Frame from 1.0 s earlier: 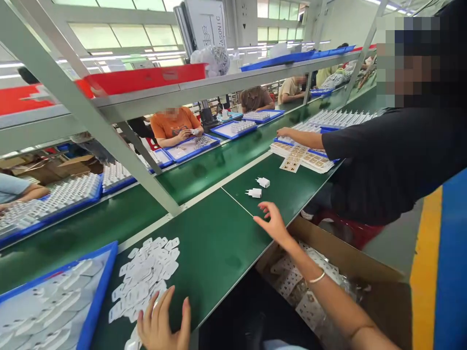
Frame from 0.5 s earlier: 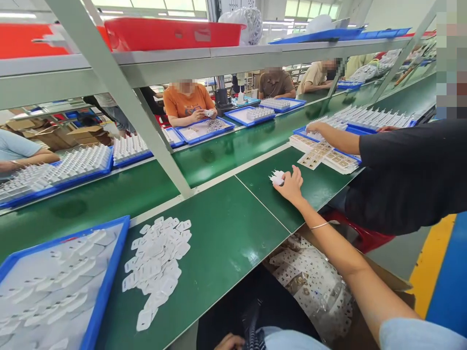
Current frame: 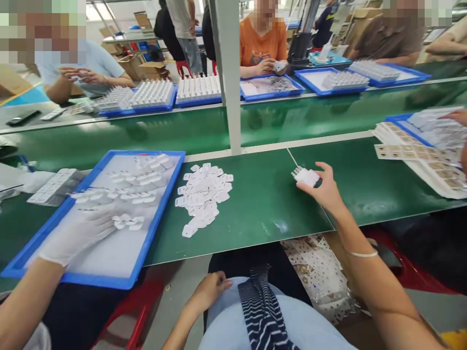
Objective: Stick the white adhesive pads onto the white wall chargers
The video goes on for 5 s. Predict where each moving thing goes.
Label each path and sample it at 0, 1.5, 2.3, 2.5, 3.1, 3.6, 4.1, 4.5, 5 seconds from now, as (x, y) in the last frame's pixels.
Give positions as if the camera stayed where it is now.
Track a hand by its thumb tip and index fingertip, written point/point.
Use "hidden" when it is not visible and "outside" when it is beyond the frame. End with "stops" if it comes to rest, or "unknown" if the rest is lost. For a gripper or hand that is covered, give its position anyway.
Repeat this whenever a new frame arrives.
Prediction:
pair of white wall chargers: (306, 177) (191, 251) (226, 174) (224, 179) (220, 179) (223, 180) stops
small stack of white adhesive pads: hidden (205, 182) (235, 165) (232, 167) (225, 168) (228, 169) stops
left hand: (232, 281)/(225, 287) (207, 252)/(198, 233) (238, 181)/(236, 171) (236, 187)/(234, 175) (231, 187)/(228, 172) (232, 189)/(231, 173) stops
right hand: (299, 185)/(315, 164) (208, 188)/(201, 190) (240, 169)/(237, 167) (238, 170)/(240, 173) (236, 178)/(241, 186) (235, 178)/(243, 187) (237, 179)/(244, 187) (236, 177)/(244, 186) (235, 181)/(245, 186)

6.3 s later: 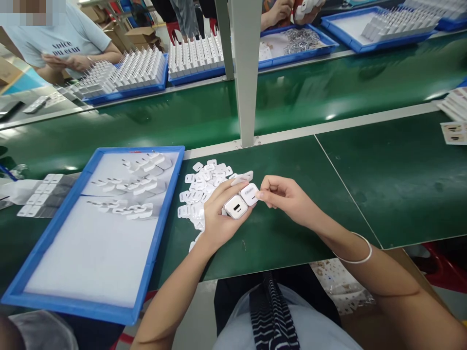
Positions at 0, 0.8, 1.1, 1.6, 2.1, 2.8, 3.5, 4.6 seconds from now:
white adhesive pad: hidden hidden (257, 179) (265, 173) (249, 203) (245, 206) (248, 207) (245, 204)
left hand: (255, 204)/(251, 184) (260, 213)/(258, 190) (261, 212)/(259, 190) (259, 208)/(257, 189) (254, 202)/(251, 185) (255, 203)/(253, 186) (256, 204)/(257, 188) (250, 203)/(254, 188)
right hand: (254, 194)/(269, 201) (261, 181)/(262, 188) (262, 180)/(260, 190) (266, 170)/(265, 172) (253, 199)/(250, 199) (249, 202)/(251, 202) (250, 202)/(263, 196) (254, 199)/(252, 205)

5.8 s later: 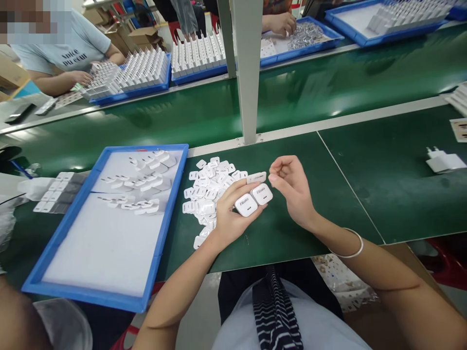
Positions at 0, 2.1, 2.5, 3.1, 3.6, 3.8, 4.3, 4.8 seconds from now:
pair of white wall chargers: (253, 199) hidden hidden hidden hidden (112, 260) stops
white wall charger: (444, 161) (444, 161) (453, 155) (278, 194) (272, 195) (271, 195) (261, 188) (258, 192)
white wall charger: hidden hidden hidden outside (453, 146) (341, 168) (303, 202) (302, 189)
small stack of white adhesive pads: (256, 178) hidden hidden (285, 173) (283, 169) (277, 165) (274, 164) (268, 165)
right hand: (272, 176)/(276, 171) (304, 169)/(299, 163) (437, 161)/outside (300, 195)/(302, 187) (421, 140)/(426, 139) (320, 165)/(323, 158) (287, 166)/(284, 164) (302, 160)/(303, 169)

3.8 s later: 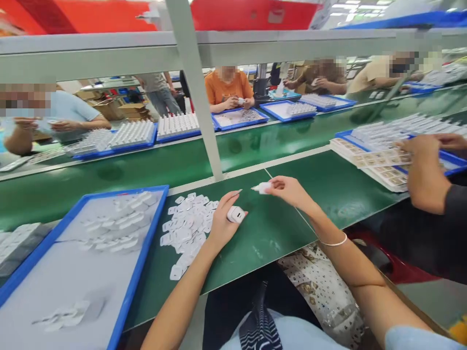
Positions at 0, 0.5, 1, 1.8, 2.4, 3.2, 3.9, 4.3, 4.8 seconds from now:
white wall charger: (236, 215) (227, 210) (225, 212) (230, 217) (232, 218) (233, 216) (225, 212) (232, 213) (233, 214)
white wall charger: (264, 188) (233, 201) (229, 193) (234, 191) (238, 191) (240, 190) (237, 189) (240, 193) (240, 194)
white adhesive pad: hidden hidden (247, 187) (243, 204) (244, 205) (244, 203) (240, 204) (245, 205) (245, 206)
right hand: (266, 191)/(268, 186) (239, 191)/(240, 192) (247, 187)/(251, 193) (244, 204)/(252, 207) (245, 207)/(256, 208) (243, 202)/(257, 206) (244, 194)/(247, 200) (242, 193)/(244, 199) (242, 194)/(244, 196)

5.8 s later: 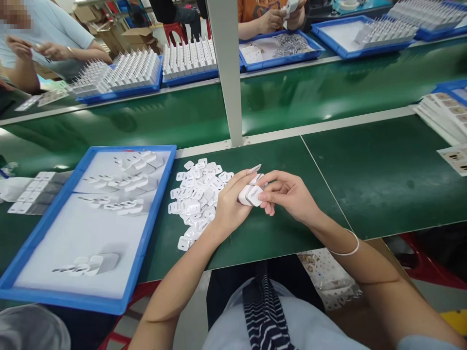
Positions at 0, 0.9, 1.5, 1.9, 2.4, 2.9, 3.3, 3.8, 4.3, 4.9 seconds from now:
white wall charger: (246, 195) (249, 197) (248, 196) (249, 196) (249, 196) (251, 197) (249, 196) (248, 196) (247, 195) (213, 218)
white wall charger: (258, 182) (261, 185) (259, 184) (259, 183) (260, 183) (261, 186) (261, 186) (266, 188) (261, 183) (221, 205)
left hand: (257, 192)/(260, 176) (260, 194)/(263, 180) (263, 194)/(262, 178) (263, 195)/(263, 178) (261, 193)/(262, 179) (261, 195)/(264, 180) (265, 195)/(265, 180) (269, 200)/(267, 180) (265, 195)/(262, 179) (206, 222)/(216, 205)
right hand: (257, 199)/(258, 188) (258, 203)/(262, 188) (258, 197)/(259, 190) (258, 196)/(259, 189) (256, 199)/(262, 194) (255, 201)/(269, 192) (254, 196)/(268, 191) (268, 173)/(271, 175) (252, 190)/(254, 174) (262, 204)/(251, 186)

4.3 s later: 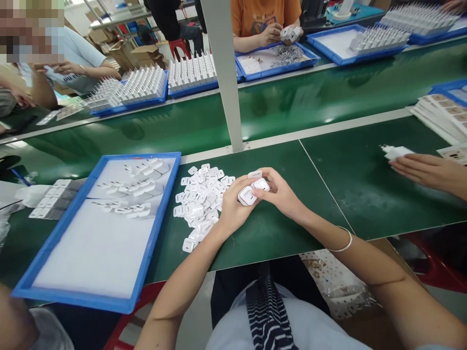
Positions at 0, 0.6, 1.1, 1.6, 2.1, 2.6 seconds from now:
white wall charger: (247, 196) (215, 219) (158, 233) (111, 244) stops
white wall charger: (260, 186) (223, 207) (166, 222) (114, 235) stops
white wall charger: (397, 153) (397, 153) (397, 153) (348, 151) (240, 188) (238, 204)
small stack of white adhesive pads: (255, 174) hidden hidden hidden (243, 173) (246, 185)
left hand: (265, 197)/(261, 181) (209, 223)/(218, 207) unknown
right hand: (251, 192)/(254, 177) (261, 205)/(251, 188) (382, 168)/(408, 157) (345, 156)/(350, 147) (246, 180)/(246, 172) (251, 186)/(252, 182)

